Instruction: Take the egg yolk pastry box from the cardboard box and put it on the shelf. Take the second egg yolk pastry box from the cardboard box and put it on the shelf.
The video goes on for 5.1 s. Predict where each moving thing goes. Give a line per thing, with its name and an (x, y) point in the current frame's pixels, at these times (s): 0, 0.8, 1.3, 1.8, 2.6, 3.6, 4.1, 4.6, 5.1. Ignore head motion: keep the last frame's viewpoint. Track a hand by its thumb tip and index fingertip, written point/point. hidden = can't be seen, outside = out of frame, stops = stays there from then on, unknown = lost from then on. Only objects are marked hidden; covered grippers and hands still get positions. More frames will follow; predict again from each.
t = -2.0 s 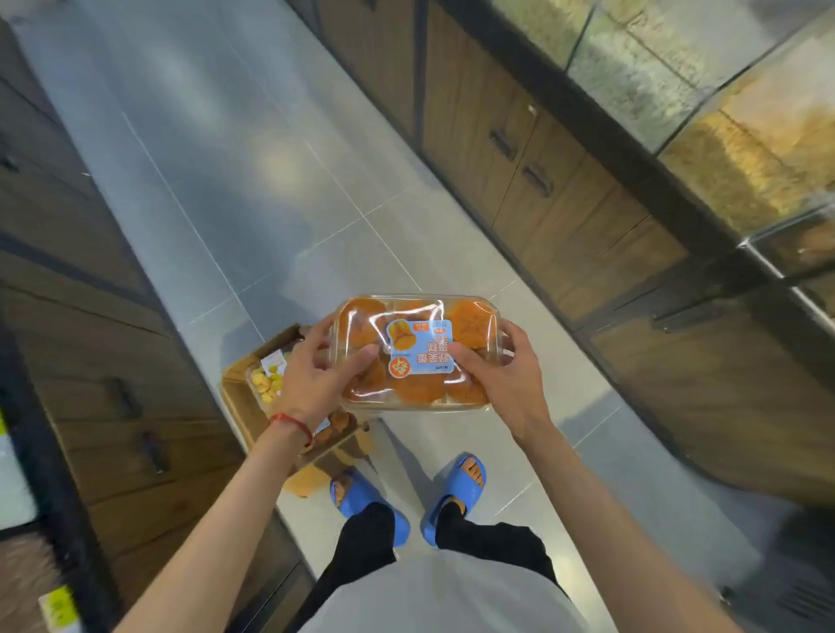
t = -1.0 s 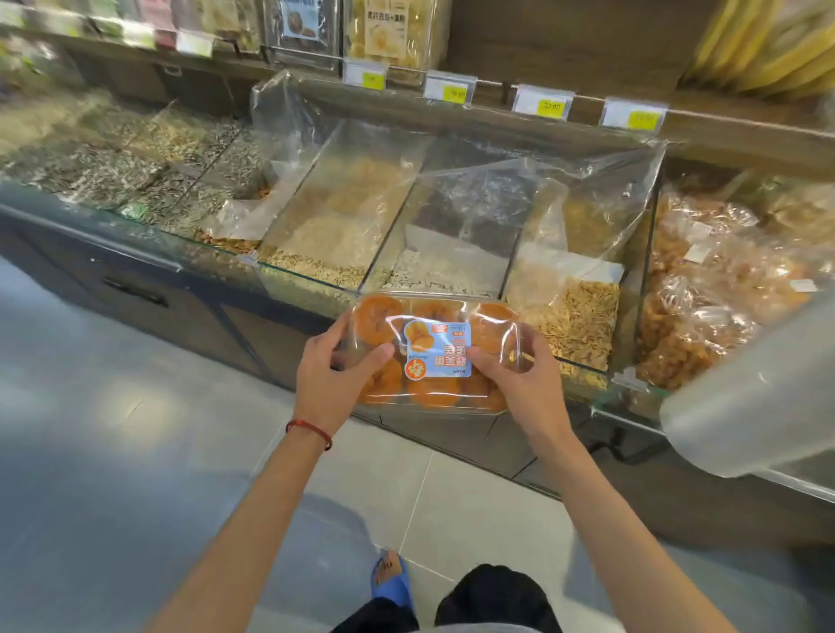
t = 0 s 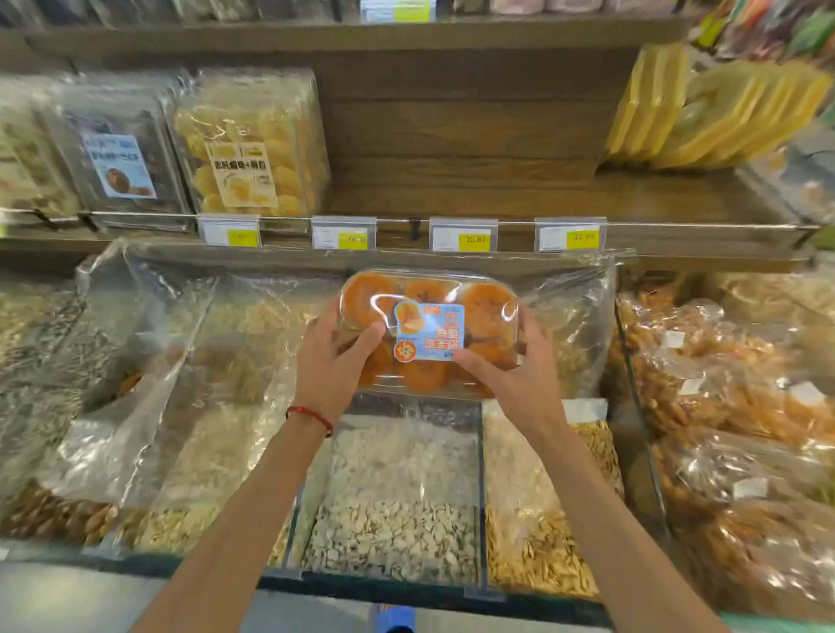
egg yolk pastry box with blue label: (429, 334) (414, 111) (411, 127) (406, 122) (402, 142) (408, 148) (408, 148) hidden hidden
left hand: (382, 321)/(365, 299) (387, 152)/(343, 113) (405, 141)/(399, 78) (383, 136)/(354, 102) (366, 163)/(362, 168) (354, 178)/(330, 166) (292, 363)/(284, 341) outside unknown
right hand: (454, 349)/(502, 300) (413, 114)/(450, 48) (416, 142)/(419, 74) (422, 157)/(465, 120) (417, 145)/(460, 107) (404, 182)/(448, 149) (345, 336)/(343, 307) outside unknown

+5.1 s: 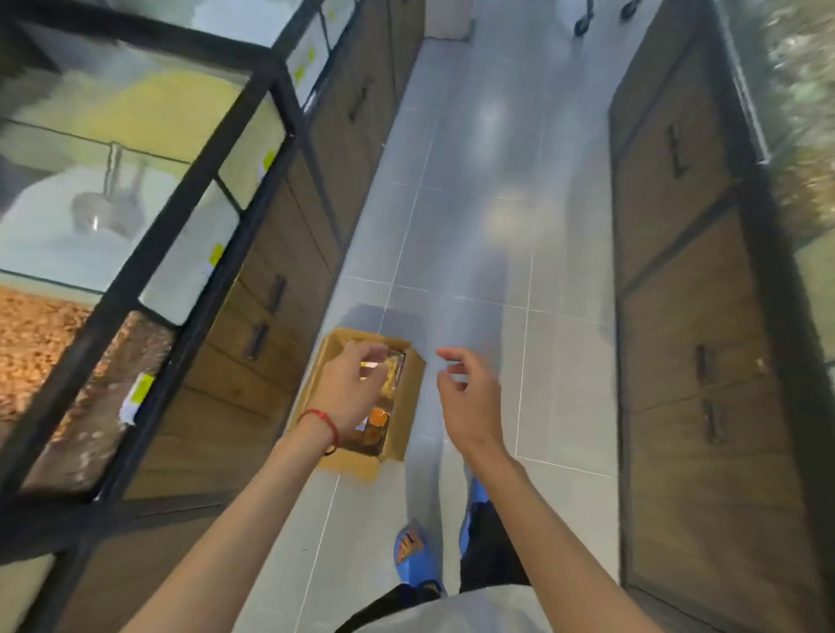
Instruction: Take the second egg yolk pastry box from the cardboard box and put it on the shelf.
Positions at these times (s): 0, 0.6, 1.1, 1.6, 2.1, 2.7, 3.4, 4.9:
egg yolk pastry box with blue label: (370, 426) (370, 426) (370, 426) (370, 426) (363, 434) (348, 414) (348, 394) (818, 430)
left hand: (382, 365)/(390, 350) (286, 378)/(289, 370) (326, 412)/(327, 409) (355, 424)/(347, 439) (354, 432)/(351, 446) (335, 413)/(326, 425) (316, 398)/(299, 388) (745, 442)/(818, 383)
right hand: (445, 371)/(436, 352) (350, 352)/(344, 345) (346, 391)/(341, 391) (345, 409)/(340, 400) (337, 414)/(328, 402) (328, 403)/(327, 376) (326, 374)/(358, 357) outside

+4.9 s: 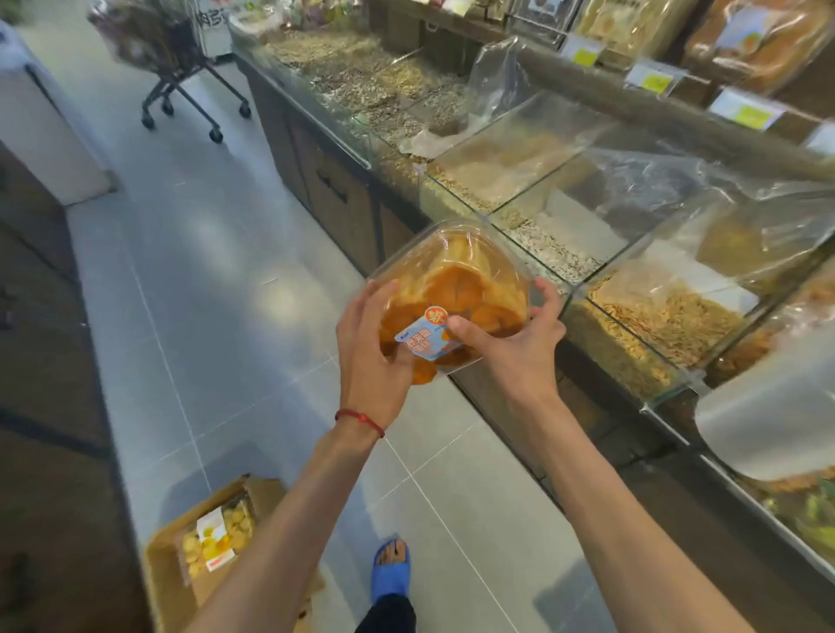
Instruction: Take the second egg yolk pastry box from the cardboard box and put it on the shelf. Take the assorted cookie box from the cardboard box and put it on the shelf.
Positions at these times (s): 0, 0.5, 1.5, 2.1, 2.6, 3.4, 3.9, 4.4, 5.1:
egg yolk pastry box with blue label: (447, 303) (580, 185) (705, 84) (754, 0) (738, 33) (739, 37) (739, 37) hidden hidden
left hand: (404, 343)/(394, 283) (529, 204)/(548, 149) (666, 91)/(653, 70) (729, 1)/outside (724, 17)/outside (688, 38)/(681, 10) (571, 100)/(576, 80) (379, 223)/(372, 207) (76, 579)/(68, 559)
right hand: (446, 321)/(530, 275) (586, 204)/(645, 200) (716, 100)/(749, 126) (767, 21)/(803, 32) (764, 46)/(770, 84) (722, 61)/(758, 61) (593, 90)/(605, 87) (389, 203)/(389, 197) (121, 500)/(113, 496)

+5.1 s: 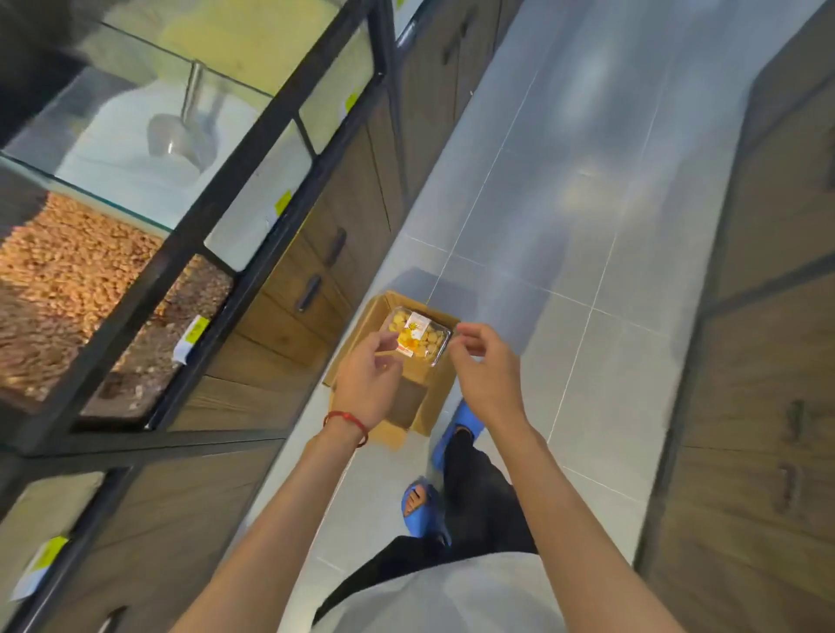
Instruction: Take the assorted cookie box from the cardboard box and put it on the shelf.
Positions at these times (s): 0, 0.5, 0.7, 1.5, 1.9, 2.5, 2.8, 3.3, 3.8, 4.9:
clear box of yellow cookies: (417, 335) (417, 335) (417, 335) (416, 334) (411, 332) (412, 344) (431, 386) (592, 596) outside hidden
left hand: (396, 359)/(400, 336) (376, 314)/(383, 306) (381, 329)/(386, 325) (403, 321)/(397, 322) (399, 319)/(395, 319) (395, 322)/(391, 317) (412, 353)/(410, 341) (576, 539)/(561, 495) outside unknown
right hand: (457, 340)/(453, 328) (423, 303)/(425, 301) (419, 322)/(422, 320) (414, 335)/(447, 337) (410, 333)/(442, 335) (412, 350)/(457, 340) (430, 403)/(490, 403) (597, 631)/outside outside unknown

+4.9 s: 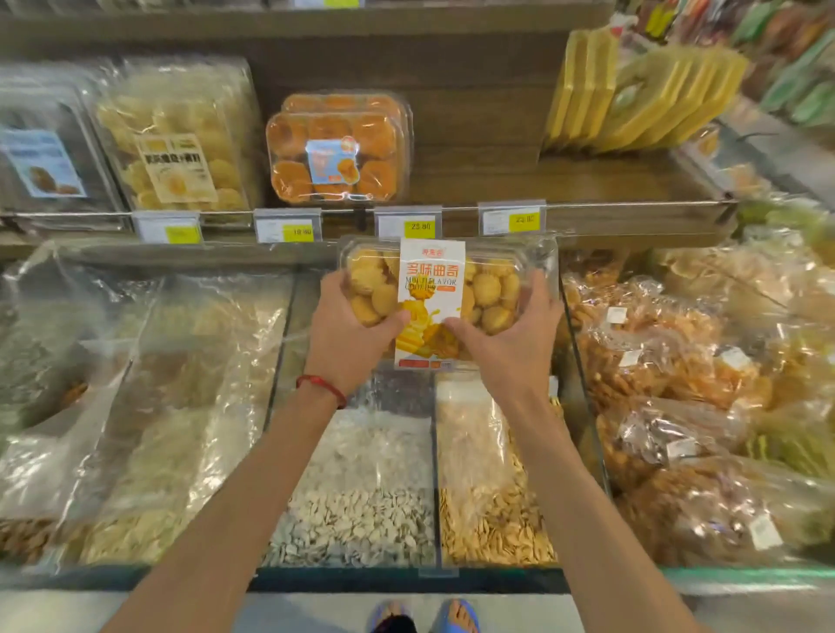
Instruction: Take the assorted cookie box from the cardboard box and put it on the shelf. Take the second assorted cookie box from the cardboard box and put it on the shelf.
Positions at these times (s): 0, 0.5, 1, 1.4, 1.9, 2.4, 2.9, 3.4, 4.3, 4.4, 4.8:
clear box of yellow cookies: (434, 300) (473, 176) (491, 135) (481, 150) (478, 147) stops
left hand: (408, 311)/(360, 271) (450, 176)/(408, 137) (474, 138)/(436, 110) (465, 153)/(432, 126) (462, 157)/(414, 127) (450, 178)/(440, 148) (310, 346)/(309, 309) outside unknown
right hand: (443, 318)/(530, 266) (481, 184)/(566, 141) (500, 141)/(566, 100) (493, 155)/(544, 118) (490, 159)/(549, 120) (482, 176)/(502, 149) (357, 303)/(357, 274) (165, 632)/(130, 619) unknown

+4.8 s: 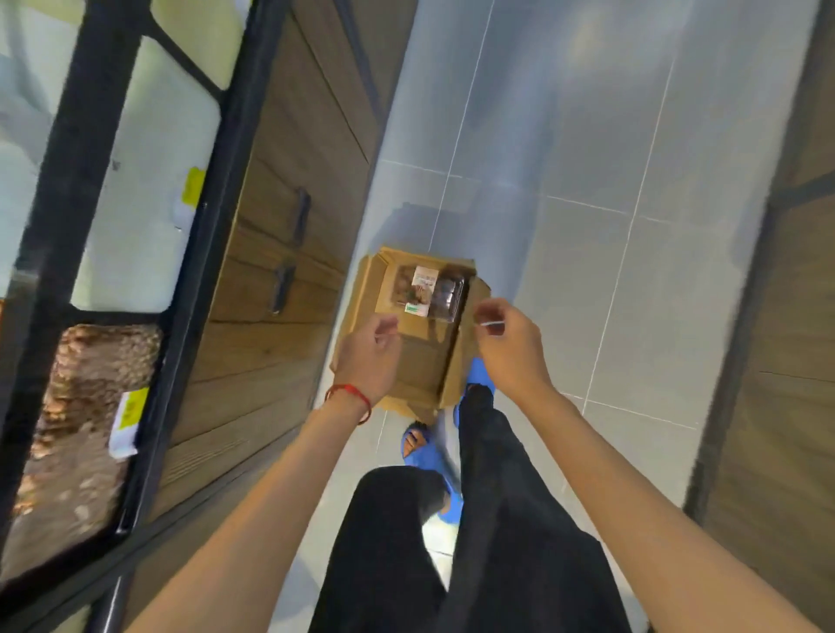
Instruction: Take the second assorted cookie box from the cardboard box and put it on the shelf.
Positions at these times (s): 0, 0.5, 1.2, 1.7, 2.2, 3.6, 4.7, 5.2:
clear box of chocolate cookies: (428, 292) (428, 292) (424, 297) (417, 307) (450, 378) outside hidden hidden
left hand: (393, 338)/(399, 322) (392, 320)/(392, 315) (407, 298)/(393, 294) (397, 304)/(370, 304) (418, 370)/(385, 351) outside unknown
right hand: (477, 323)/(473, 310) (425, 305)/(434, 297) (427, 305)/(460, 295) (417, 314)/(457, 296) (457, 401)/(522, 378) outside unknown

